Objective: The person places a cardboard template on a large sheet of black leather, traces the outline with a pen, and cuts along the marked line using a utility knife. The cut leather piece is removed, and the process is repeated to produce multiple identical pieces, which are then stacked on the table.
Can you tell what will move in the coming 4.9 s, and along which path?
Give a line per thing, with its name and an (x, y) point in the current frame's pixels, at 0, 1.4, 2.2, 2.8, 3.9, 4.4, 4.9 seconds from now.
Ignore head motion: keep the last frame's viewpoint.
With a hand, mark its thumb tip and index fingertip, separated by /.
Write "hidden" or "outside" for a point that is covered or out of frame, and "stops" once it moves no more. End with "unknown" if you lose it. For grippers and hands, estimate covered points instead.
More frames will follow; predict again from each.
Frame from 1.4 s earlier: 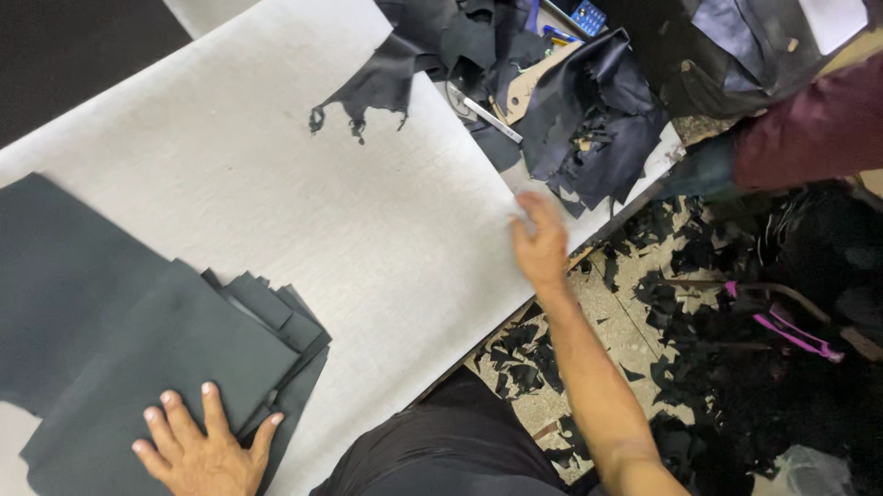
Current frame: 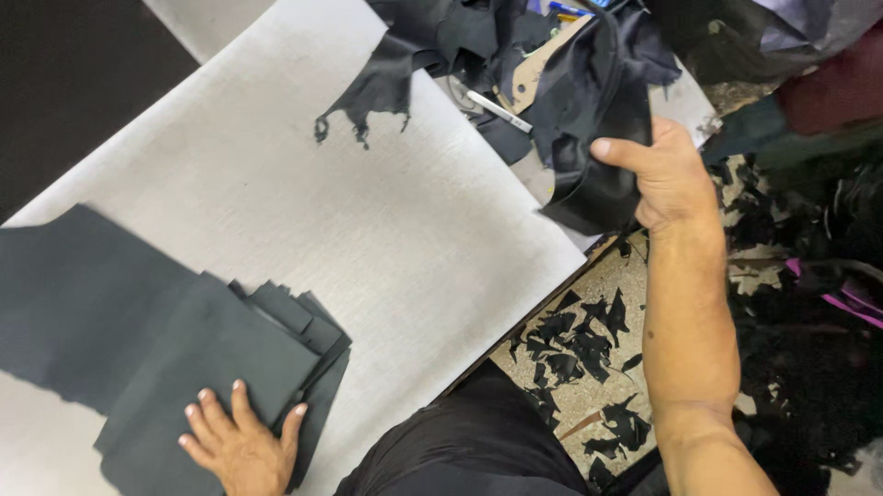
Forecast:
large ragged black leather offcut: (593, 124) (574, 90) (574, 90) (574, 90) hidden hidden hidden
stack of dark grey leather pieces: (214, 379) (214, 379) (214, 379) (214, 379) (214, 379) (192, 407) (183, 423)
rectangular black leather piece: hidden (434, 255) (424, 250) (495, 299) (460, 276) (438, 357) (375, 438)
wide glossy black leather strip: hidden (521, 229) (366, 202) (392, 225) (341, 197) stops
bunch of black leather trimmings: hidden (404, 235) (387, 281) (396, 266) stops
left hand: (302, 406)/(237, 385) (398, 216)/(382, 217) (385, 233)/(375, 236) (356, 193)/(335, 193) (296, 434)/(239, 387) (259, 400)/(231, 367) (258, 399)/(239, 366)
right hand: (601, 150)/(597, 122) (563, 192)/(555, 181) (406, 198)/(390, 205) (482, 264)/(471, 263) (469, 230)/(462, 231) (457, 337)/(438, 329) (394, 426)/(377, 414)

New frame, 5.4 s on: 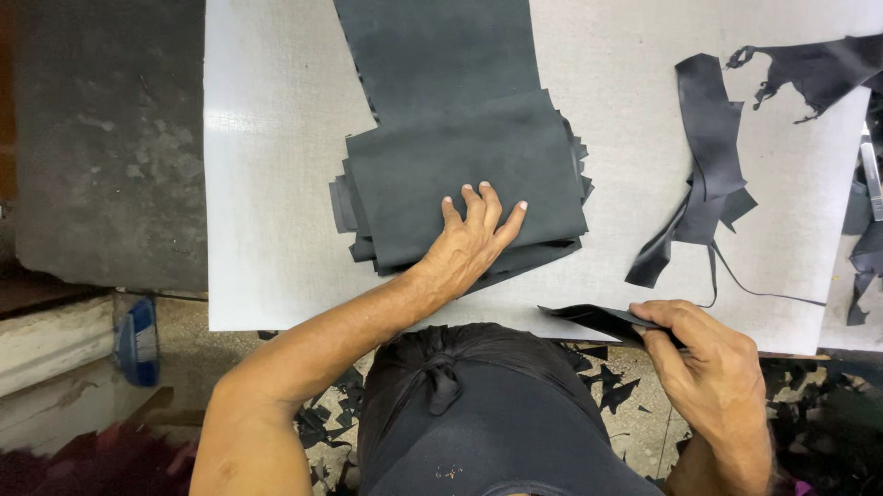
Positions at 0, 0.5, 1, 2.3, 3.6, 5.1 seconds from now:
stack of dark grey leather pieces: (462, 186) (467, 186) (465, 184) (474, 131) (517, 179) (517, 179)
rectangular black leather piece: (607, 322) (553, 331) hidden (494, 239) hidden hidden
wide glossy black leather strip: (709, 128) (709, 128) (709, 128) (709, 128) (750, 170) hidden
bunch of black leather trimmings: (694, 220) (694, 220) (694, 220) (694, 220) (687, 222) (685, 290)
left hand: (483, 244)/(520, 203) (471, 241)/(513, 198) (476, 239)/(505, 193) (452, 153)/(473, 124) (660, 240)/(666, 230) (622, 295)/(655, 284)
right hand: (643, 324)/(640, 305) (562, 327)/(548, 320) (520, 312)/(525, 312) (594, 265)/(610, 239) (763, 232)/(756, 223) (694, 198)/(705, 204)

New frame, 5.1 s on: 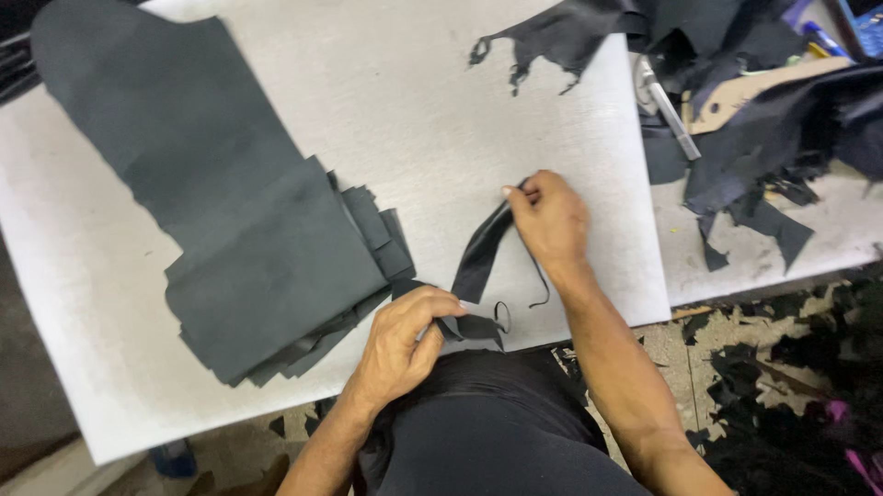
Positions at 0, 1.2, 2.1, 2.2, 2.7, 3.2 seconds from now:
wide glossy black leather strip: hidden (758, 203) (671, 293) (678, 287) (735, 319) (691, 293)
bunch of black leather trimmings: (453, 320) (579, 309) (556, 326) (569, 335) (599, 271) (677, 294)
left hand: (431, 327)/(456, 309) (537, 313)/(561, 285) (506, 326)/(541, 322) (522, 326)/(554, 327) (633, 228)/(632, 221) (629, 282)/(666, 290)
right hand: (507, 194)/(527, 193) (766, 255)/(774, 246) (672, 343)/(679, 335) (676, 345)/(682, 342) (735, 369)/(743, 367) (692, 289)/(694, 271)

